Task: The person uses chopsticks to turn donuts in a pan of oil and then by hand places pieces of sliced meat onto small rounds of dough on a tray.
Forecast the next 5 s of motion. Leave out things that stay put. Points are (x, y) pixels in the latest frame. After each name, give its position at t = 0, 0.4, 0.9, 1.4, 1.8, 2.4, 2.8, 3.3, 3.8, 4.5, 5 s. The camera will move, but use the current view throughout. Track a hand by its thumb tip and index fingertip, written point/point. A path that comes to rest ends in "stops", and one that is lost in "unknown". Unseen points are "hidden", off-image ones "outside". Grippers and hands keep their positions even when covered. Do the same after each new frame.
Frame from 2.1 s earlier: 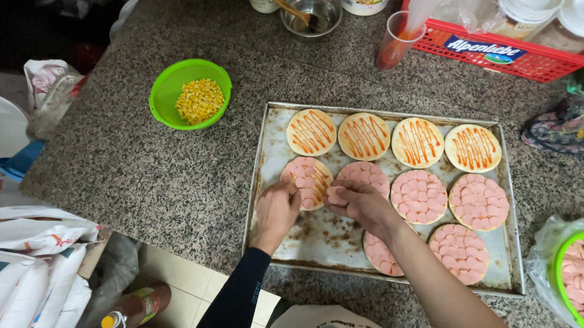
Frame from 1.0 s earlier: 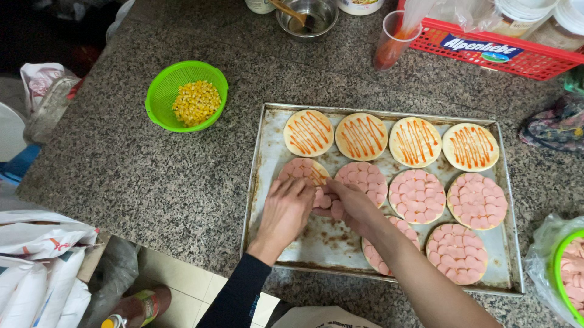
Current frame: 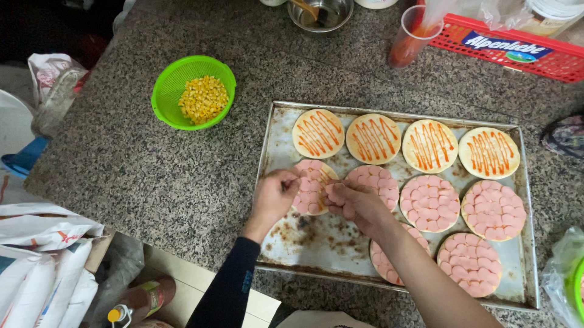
handful of pink meat slices: (337, 195) (331, 193) (326, 191) (331, 192) (337, 195) (333, 194) (337, 192) (358, 186) (359, 185) (346, 192) (364, 194)
left hand: (297, 180)/(297, 179) (295, 176)/(292, 179) (322, 189)/(317, 184) (291, 181)/(289, 181) (298, 187)/(294, 189) (314, 187)/(310, 184) (334, 188)/(332, 184) (326, 166)/(324, 167) (327, 164)/(322, 167) (342, 187)/(340, 183) (340, 177)/(337, 179)
right hand: (337, 184)/(328, 186) (333, 187)/(329, 188) (331, 185)/(324, 184) (330, 187)/(327, 188) (336, 188)/(334, 194) (334, 192)/(328, 192) (335, 193)/(331, 192) (359, 183)/(357, 177) (361, 183)/(357, 181) (350, 191)/(344, 187) (365, 192)/(359, 182)

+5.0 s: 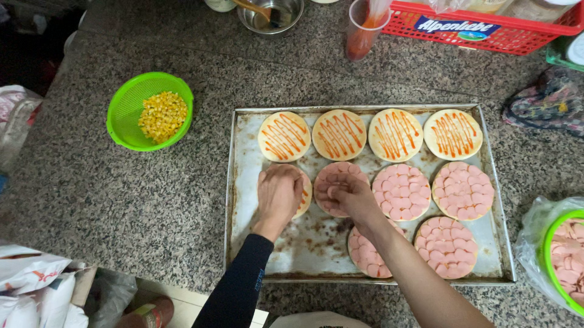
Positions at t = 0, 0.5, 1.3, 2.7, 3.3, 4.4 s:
handful of pink meat slices: (332, 191) (329, 187) (317, 195) (327, 188) (319, 196) (344, 201)
left hand: (304, 179)/(301, 181) (299, 175)/(299, 180) (307, 201)/(310, 193) (303, 185)/(302, 182) (308, 196)/(306, 192) (306, 195)/(302, 195)
right hand: (332, 189)/(326, 180) (328, 184)/(322, 186) (321, 188)/(314, 188) (337, 180)/(326, 178) (329, 183)/(314, 191) (352, 165)/(331, 176)

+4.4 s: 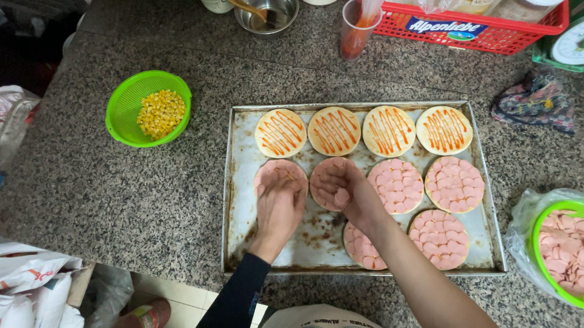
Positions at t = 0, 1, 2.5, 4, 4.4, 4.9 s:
handful of pink meat slices: (341, 197) (302, 189) (329, 191) (323, 188) (329, 195) (311, 190)
left hand: (304, 190)/(300, 189) (293, 186)/(289, 187) (292, 203)/(288, 205) (273, 170)/(275, 165) (273, 168)/(270, 168) (305, 204)/(310, 193)
right hand: (349, 162)/(328, 172) (310, 181)/(300, 190) (328, 187)/(327, 179) (321, 176)/(314, 181) (328, 166)/(315, 173) (336, 150)/(312, 152)

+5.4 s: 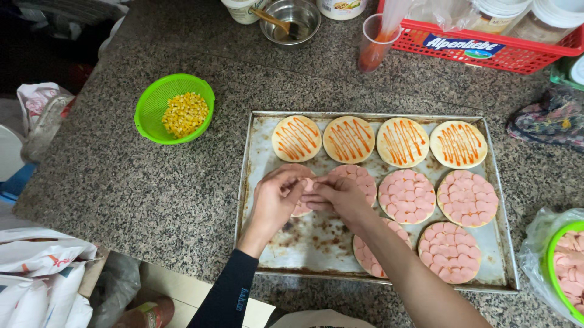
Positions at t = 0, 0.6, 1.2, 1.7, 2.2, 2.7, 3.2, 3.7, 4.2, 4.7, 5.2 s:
handful of pink meat slices: (309, 186) (340, 188) (339, 190) (315, 193) hidden hidden hidden hidden hidden hidden hidden
few pink meat slices: hidden hidden hidden hidden hidden hidden hidden hidden hidden outside (522, 242)
left hand: (302, 183)/(305, 178) (290, 176)/(291, 172) (304, 179)/(299, 174) (309, 191)/(306, 188) (302, 188)/(303, 182) (305, 186)/(300, 184) (319, 183)/(314, 185) (456, 225)/(448, 222) (565, 261)/(556, 255) (560, 269)/(549, 263) (548, 261)/(550, 246)
right hand: (318, 184)/(311, 184) (338, 175)/(334, 174) (339, 181)/(334, 184) (317, 195)/(314, 192) (335, 185)/(327, 188) (336, 185)/(327, 188) (371, 186)/(361, 188) (537, 224)/(529, 219) outside outside (515, 222)/(496, 215)

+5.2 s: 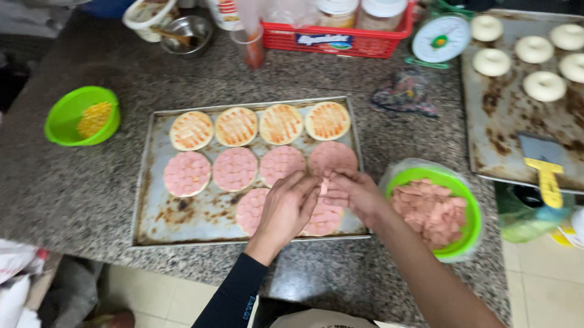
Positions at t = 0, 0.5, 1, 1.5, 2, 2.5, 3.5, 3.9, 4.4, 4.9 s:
metal baking tray: (253, 169) (253, 169) (253, 169) (253, 169) (253, 169) (253, 169) (255, 173) (243, 191) (229, 196) (210, 193)
few pink meat slices: (324, 187) (229, 185) (214, 176) (214, 180) (234, 174) (404, 198) hidden hidden hidden hidden
left hand: (316, 191)/(319, 180) (217, 194)/(217, 189) (178, 179)/(179, 180) (181, 178)/(177, 180) (167, 167)/(168, 169) (289, 184)/(289, 181) (245, 259)/(234, 251) (215, 264)/(204, 259) (171, 301)/(144, 297) (153, 324)/(135, 321)
right hand: (333, 175)/(326, 174) (237, 183)/(235, 179) (217, 172)/(216, 170) (217, 176)/(216, 174) (233, 173)/(235, 171) (404, 194)/(402, 191) (353, 171)/(361, 171) (331, 224)/(326, 234) (290, 253)/(293, 257) (299, 208)/(319, 200)

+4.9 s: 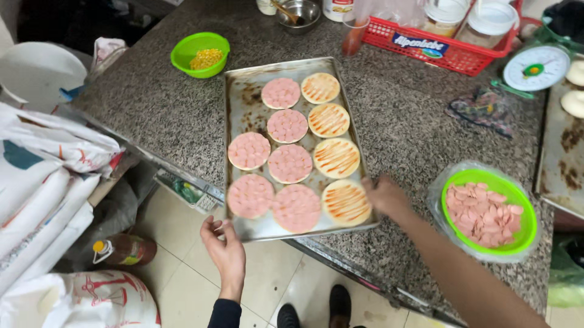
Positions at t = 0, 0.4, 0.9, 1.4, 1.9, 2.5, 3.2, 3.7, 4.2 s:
metal baking tray: (294, 146) (288, 153) (287, 157) (307, 156) (334, 146) (329, 136) stops
left hand: (228, 222)/(213, 217) (245, 238)/(232, 235) (249, 239)/(228, 233) (222, 196)/(214, 182) (235, 142)/(237, 130) (298, 113)/(297, 113) (490, 234)/(498, 216) (485, 233)/(484, 217) (482, 230)/(483, 212)
right hand: (366, 182)/(383, 184) (324, 214)/(326, 225) (366, 177)/(364, 178) (403, 144)/(410, 142) (382, 145)/(380, 145) (445, 164)/(438, 163) (523, 236)/(517, 206) (524, 238)/(520, 214) (516, 219)/(504, 197)

